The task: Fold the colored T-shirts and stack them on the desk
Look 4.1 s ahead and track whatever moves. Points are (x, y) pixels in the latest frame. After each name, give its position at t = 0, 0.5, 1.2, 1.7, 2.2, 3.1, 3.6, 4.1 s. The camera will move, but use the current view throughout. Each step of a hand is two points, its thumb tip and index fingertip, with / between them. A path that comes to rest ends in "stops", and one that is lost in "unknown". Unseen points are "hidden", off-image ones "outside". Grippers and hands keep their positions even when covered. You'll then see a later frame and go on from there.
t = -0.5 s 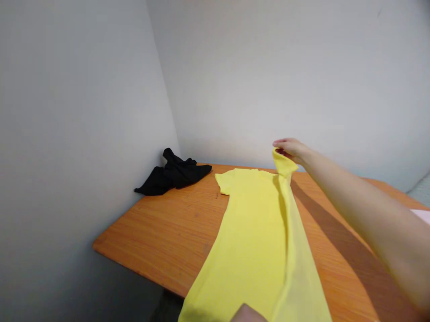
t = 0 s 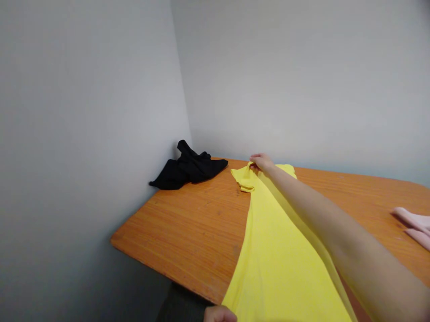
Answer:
yellow T-shirt: (282, 250) (285, 247) (265, 239) (275, 230) (296, 282) (298, 273) (299, 268) outside
right hand: (247, 158)/(247, 160) (252, 185)/(255, 176) (255, 182)/(258, 175) (228, 232)/(242, 204) outside unknown

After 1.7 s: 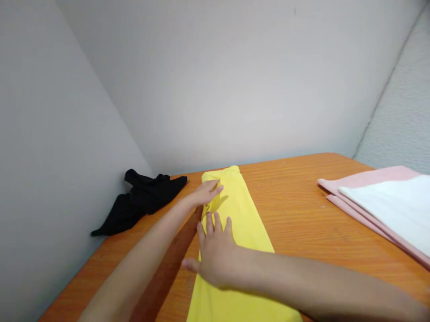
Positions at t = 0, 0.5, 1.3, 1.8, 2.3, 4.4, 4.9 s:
yellow T-shirt: (236, 237) (237, 301) (246, 284) (250, 276) (415, 213) outside outside
black Chanel logo T-shirt: (158, 189) (158, 189) (158, 189) (158, 189) (158, 189) (217, 208) (249, 235)
black WE11DONE heart T-shirt: (121, 215) (121, 215) (121, 215) (121, 215) (121, 215) (162, 223) (133, 225)
left hand: (221, 187)/(220, 183) (182, 292)/(204, 262) unknown
right hand: (182, 263)/(200, 222) outside unknown

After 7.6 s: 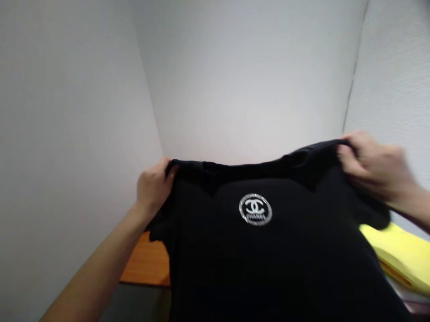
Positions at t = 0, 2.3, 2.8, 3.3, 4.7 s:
black Chanel logo T-shirt: (269, 246) (237, 203) (230, 230) (233, 209) (225, 206)
left hand: (177, 165)/(173, 165) (261, 187)/(268, 181) unknown
right hand: (315, 147)/(311, 144) (262, 146)/(261, 147) (198, 165)/(200, 167) (211, 185)/(215, 178) (272, 268)/(245, 237)

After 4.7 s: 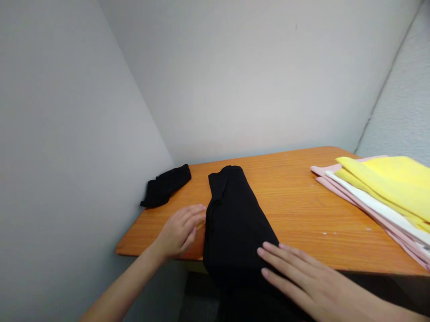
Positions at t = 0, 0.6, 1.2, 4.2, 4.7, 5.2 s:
black Chanel logo T-shirt: (236, 228) (245, 237) (247, 216) (390, 183) stops
black WE11DONE heart T-shirt: (165, 186) (165, 186) (165, 186) (270, 228) (302, 316) (277, 271)
left hand: (195, 228)/(210, 215) (208, 282)/(212, 289) (230, 211)/(224, 211) unknown
right hand: (290, 308)/(261, 277) (304, 274)/(295, 286) (266, 212)/(275, 219) (255, 210)/(256, 209) unknown

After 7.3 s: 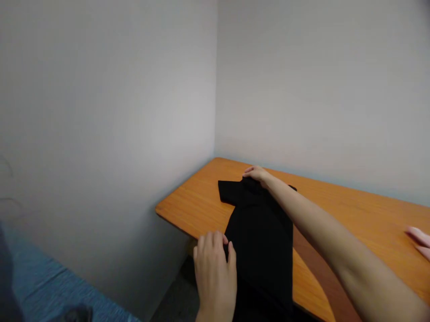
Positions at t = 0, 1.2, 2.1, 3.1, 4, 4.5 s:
black WE11DONE heart T-shirt: (262, 241) (250, 240) (257, 245) (277, 259) (300, 252) hidden
left hand: (227, 243)/(229, 248) (227, 175)/(222, 174) (268, 223)/(266, 204) (250, 256)/(253, 251) (291, 233)/(282, 232) unknown
right hand: (243, 170)/(245, 174) (231, 206)/(247, 193) (291, 192)/(287, 193) (329, 286)/(304, 274) (355, 278)/(361, 278) unknown

